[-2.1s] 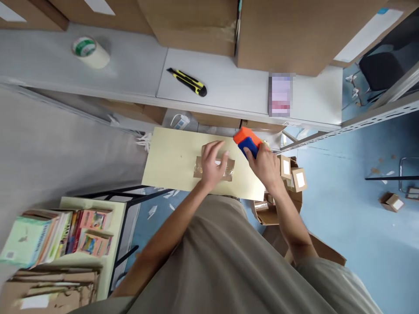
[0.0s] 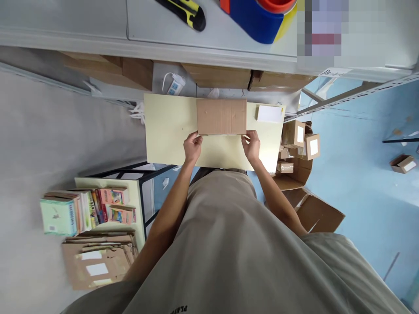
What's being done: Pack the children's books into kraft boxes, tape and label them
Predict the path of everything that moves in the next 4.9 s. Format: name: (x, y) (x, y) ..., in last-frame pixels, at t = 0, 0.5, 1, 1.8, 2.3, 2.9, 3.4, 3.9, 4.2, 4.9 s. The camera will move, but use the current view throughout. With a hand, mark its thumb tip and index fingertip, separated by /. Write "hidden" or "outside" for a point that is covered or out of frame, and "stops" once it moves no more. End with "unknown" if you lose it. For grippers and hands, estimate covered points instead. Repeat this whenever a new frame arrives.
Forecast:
small kraft box: (221, 117) (217, 124) stops
white shipping label: (270, 113) (270, 113) (270, 113) (270, 111) (277, 109) (266, 105) (256, 106) (257, 102) (250, 103) (198, 129)
left hand: (204, 136)/(204, 132) (219, 125)/(214, 114) (253, 122)/(254, 119) (255, 119)/(257, 114) (263, 113)/(263, 114) (255, 92)/(252, 101) (253, 94)/(247, 101) (251, 93)/(245, 101) (232, 110)/(228, 116) (189, 140)/(191, 126)
right hand: (243, 136)/(240, 132) (268, 132)/(267, 129) (280, 118)/(278, 116) (278, 119)/(276, 116) (281, 115)/(277, 117) (267, 98)/(262, 110) (257, 104)/(259, 114) (259, 105)/(258, 114) (258, 104)/(259, 113) (214, 128)/(224, 136)

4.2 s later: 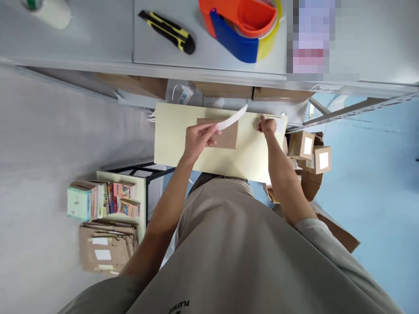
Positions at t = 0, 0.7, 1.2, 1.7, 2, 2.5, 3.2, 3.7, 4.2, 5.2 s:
white shipping label: (232, 119) (181, 141) (101, 144) (65, 139) (57, 133) (55, 134) (97, 146) (101, 143) (120, 146) (180, 146)
left hand: (220, 123)/(220, 128) (178, 150)/(184, 136) (125, 153)/(131, 154) (94, 150)/(107, 150) (87, 144)/(101, 146) (97, 143)/(107, 144) (129, 153)/(132, 152) (116, 118)/(105, 121) (118, 113)/(116, 115) (177, 144)/(179, 149)
right hand: (260, 114)/(259, 123) (198, 141)/(212, 148) (137, 140)/(162, 146) (108, 135)/(137, 141) (102, 131)/(133, 138) (126, 129)/(143, 132) (129, 149)/(131, 152) (130, 146)/(144, 151) (147, 148)/(159, 152) (186, 157)/(187, 156)

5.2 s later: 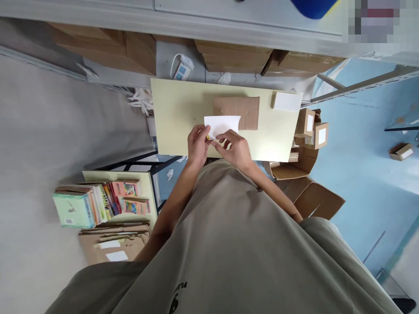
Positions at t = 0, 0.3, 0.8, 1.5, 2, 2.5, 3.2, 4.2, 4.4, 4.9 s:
small kraft box: (236, 113) (236, 113) (236, 113) (236, 113) (236, 113) (236, 113) (236, 113) (232, 115) (236, 122) (243, 138)
white shipping label: (222, 126) (226, 128) (228, 130) (235, 112) (236, 113) (233, 113) (234, 114) (231, 115) (234, 120) (240, 139)
left hand: (210, 124)/(205, 132) (214, 128)/(209, 132) (214, 128)/(211, 134) (223, 110)/(221, 115) (223, 112)/(221, 115) (224, 112)/(220, 115) (223, 119)/(219, 118) (220, 124)/(207, 121) (220, 131)/(212, 129) (228, 141)/(223, 137)
right hand: (216, 140)/(216, 139) (245, 126)/(245, 129) (241, 129)/(244, 136) (246, 109)/(248, 114) (249, 113)/(248, 115) (236, 107)/(237, 107) (225, 115)/(226, 109) (254, 129)/(251, 125) (254, 140)/(252, 132) (263, 142)/(262, 139)

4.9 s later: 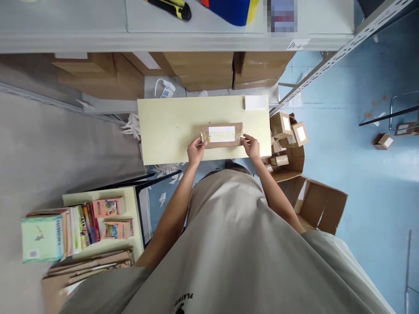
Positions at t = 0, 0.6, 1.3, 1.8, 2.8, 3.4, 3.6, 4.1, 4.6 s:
small kraft box: (221, 134) (228, 164) (288, 168) (297, 158) hidden hidden hidden hidden hidden
white shipping label: (219, 136) (228, 154) (288, 159) (297, 152) hidden hidden hidden hidden hidden
small pink children's book: (108, 207) (108, 207) (108, 207) (108, 207) (108, 207) (108, 207) (108, 207) (108, 207) (119, 201)
left hand: (208, 139)/(203, 137) (214, 171)/(210, 169) (275, 173)/(270, 171) (285, 170)/(273, 164) (208, 196)/(205, 190) (112, 270)/(118, 257) (85, 273)/(99, 259) (87, 241)/(95, 235) (82, 240)/(91, 234)
right hand: (240, 134)/(240, 135) (246, 170)/(245, 168) (310, 171)/(300, 173) (321, 165)/(312, 164) (238, 173)/(237, 165) (109, 233)/(121, 218) (84, 237)/(102, 223) (102, 206)/(104, 198) (120, 200)/(119, 192)

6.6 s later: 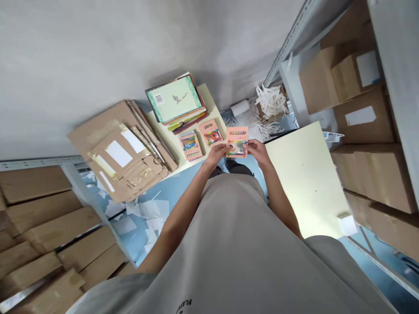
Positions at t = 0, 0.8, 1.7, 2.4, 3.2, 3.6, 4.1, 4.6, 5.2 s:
small pink children's book: (237, 141) (280, 195) (334, 239) (359, 231) (366, 239) (364, 240) (361, 237) (364, 234) (320, 211)
left hand: (234, 145)/(232, 148) (273, 203)/(267, 197) (329, 236)/(314, 221) (373, 247)/(352, 231) (363, 239)/(350, 228) (365, 241)/(353, 229) (361, 238)/(346, 221) (366, 235)/(337, 220) (310, 214)/(320, 206)
right hand: (241, 144)/(246, 145) (292, 207)/(292, 197) (351, 255)/(330, 237) (359, 240)/(340, 224) (380, 251)/(362, 234) (378, 252)/(361, 238) (382, 255)/(359, 232) (391, 255)/(352, 232) (320, 216)/(313, 213)

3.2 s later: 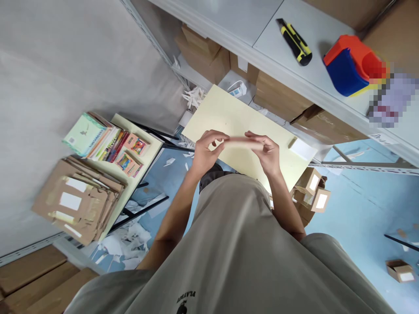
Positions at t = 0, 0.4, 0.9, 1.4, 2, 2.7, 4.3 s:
small pink children's book: (243, 142) (237, 143) (236, 143) (237, 138) (255, 152) (245, 131) (201, 110)
left hand: (231, 142)/(228, 142) (226, 142)/(223, 140) (224, 142)/(223, 138) (218, 135)/(222, 143) (249, 161)/(253, 149) (208, 142)/(212, 139) (194, 108)/(196, 110)
right hand: (250, 143)/(247, 141) (248, 144)/(243, 144) (249, 144)/(244, 141) (254, 139)/(243, 146) (250, 156)/(248, 158) (238, 135)/(240, 136) (202, 108)/(205, 115)

